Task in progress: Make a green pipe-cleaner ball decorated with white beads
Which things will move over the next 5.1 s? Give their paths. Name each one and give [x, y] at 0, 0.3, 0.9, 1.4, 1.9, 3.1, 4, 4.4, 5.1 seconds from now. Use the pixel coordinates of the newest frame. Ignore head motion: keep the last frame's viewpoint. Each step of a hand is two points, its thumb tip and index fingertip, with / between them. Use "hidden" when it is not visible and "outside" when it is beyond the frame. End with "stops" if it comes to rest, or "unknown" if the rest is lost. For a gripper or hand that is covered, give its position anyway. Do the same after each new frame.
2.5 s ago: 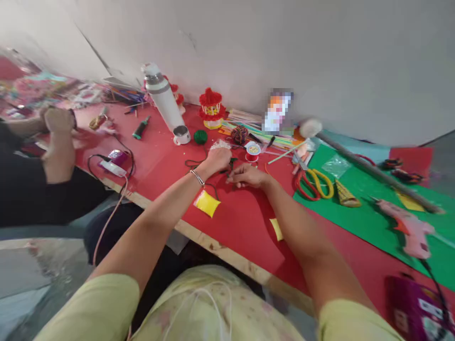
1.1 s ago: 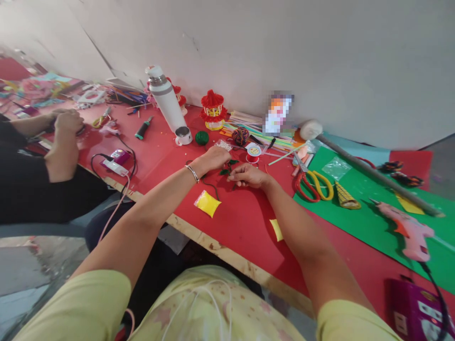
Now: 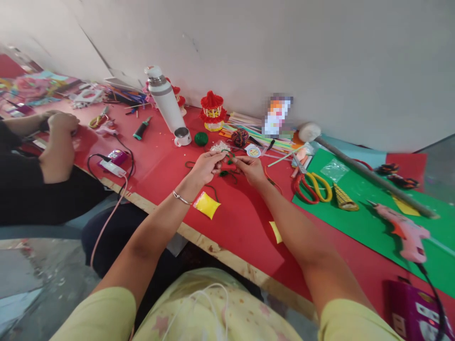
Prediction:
right hand: [232, 159]/[231, 163] [237, 154]/[235, 159] [231, 158]/[229, 158] [239, 152]/[234, 159] [231, 159]/[229, 158] [236, 155]/[233, 161] [233, 157]/[231, 160] [241, 154]/[241, 147] [230, 159]/[229, 161]

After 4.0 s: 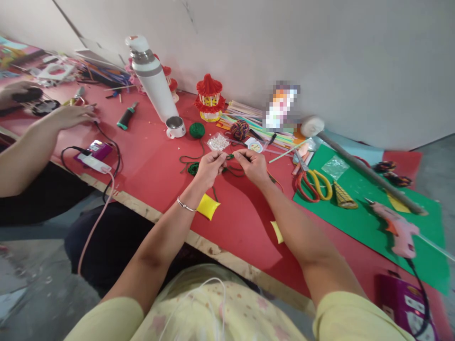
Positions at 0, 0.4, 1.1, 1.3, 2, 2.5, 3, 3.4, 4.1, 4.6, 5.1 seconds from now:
right hand: [235, 153]/[232, 156] [244, 150]/[244, 142] [231, 156]/[230, 158] [234, 153]/[233, 151] [231, 157]/[231, 159] [235, 154]/[235, 149] [233, 156]/[230, 157] [231, 159]/[230, 160] [227, 162]/[229, 165] [231, 160]/[231, 163] [235, 160]/[233, 158]

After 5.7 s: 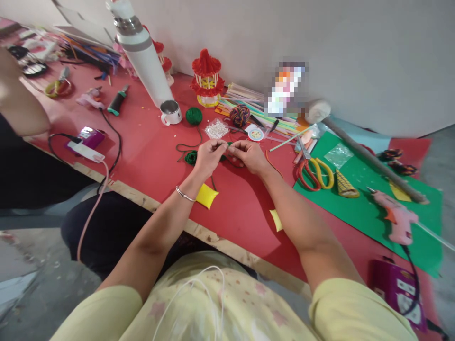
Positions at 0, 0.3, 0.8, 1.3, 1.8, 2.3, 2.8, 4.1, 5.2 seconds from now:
left hand: [227, 146]/[227, 148] [225, 147]/[226, 149] [227, 147]/[225, 149] [225, 145]/[226, 147] [226, 147]/[227, 148] [227, 144]/[226, 148] [229, 144]/[228, 148] [223, 146]/[224, 148] [211, 135]/[212, 138]
right hand: [228, 146]/[228, 150] [229, 147]/[231, 148] [246, 129]/[240, 140] [229, 148]/[229, 148] [230, 148]/[230, 149] [231, 141]/[230, 151] [229, 145]/[230, 146] [236, 160]/[235, 158] [234, 148]/[229, 146]

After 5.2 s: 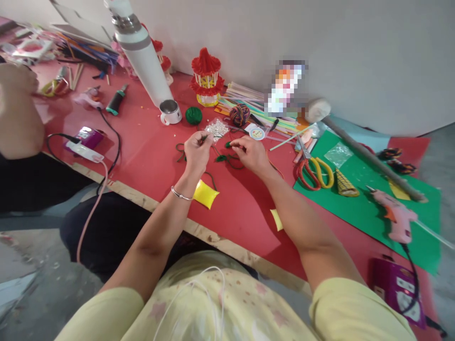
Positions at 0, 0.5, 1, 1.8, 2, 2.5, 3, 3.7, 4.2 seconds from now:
short green yarn strand: [228, 145] [241, 127] [282, 116] [229, 145] [229, 145] [233, 146] [244, 154] [241, 222] [241, 222]
left hand: [212, 135]/[212, 138] [176, 118]/[179, 124] [204, 128]/[202, 133] [223, 138]/[221, 142] [225, 144]/[226, 145] [216, 135]/[214, 138] [241, 169]/[239, 171] [226, 142]/[222, 145] [228, 141]/[223, 144]
right hand: [235, 148]/[230, 146] [243, 129]/[242, 132] [303, 96]/[300, 102] [227, 145]/[229, 151] [225, 148]/[228, 155] [229, 147]/[227, 145] [250, 118]/[248, 125] [233, 142]/[231, 146] [227, 146]/[224, 147]

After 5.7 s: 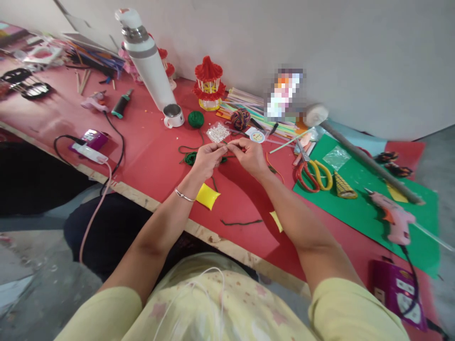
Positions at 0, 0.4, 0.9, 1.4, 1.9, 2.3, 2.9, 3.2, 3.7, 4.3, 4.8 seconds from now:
small green yarn leaf sprig: [225, 159] [225, 159] [225, 159] [225, 159] [225, 159] [225, 159] [228, 147] [231, 145] [234, 146] stops
left hand: [231, 145]/[226, 150] [223, 140]/[219, 146] [227, 144]/[223, 148] [227, 146]/[224, 149] [228, 145]/[224, 151] [230, 143]/[225, 152] [223, 137]/[222, 146] [231, 143]/[230, 149] [231, 148]/[231, 150] stops
right hand: [228, 145]/[226, 147] [231, 147]/[230, 151] [237, 143]/[232, 141] [232, 147]/[227, 148] [231, 149]/[229, 150] [231, 149]/[232, 155] [223, 147]/[220, 144] [229, 142]/[229, 133] [230, 142]/[236, 128] [231, 141]/[238, 132] [232, 142]/[236, 138]

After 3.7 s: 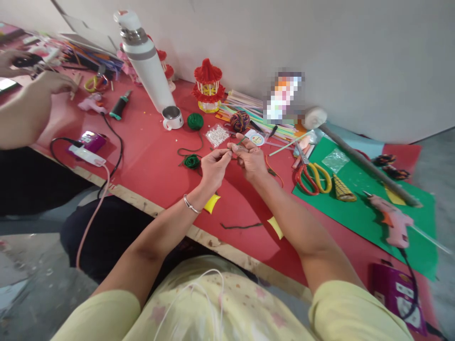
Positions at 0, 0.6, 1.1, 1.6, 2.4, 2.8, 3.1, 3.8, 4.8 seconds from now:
right hand: [230, 145]/[236, 131] [231, 145]/[237, 135] [232, 145]/[236, 141] [237, 140]/[227, 144] [234, 143]/[239, 131] [235, 143]/[238, 132] [233, 145]/[236, 134] stops

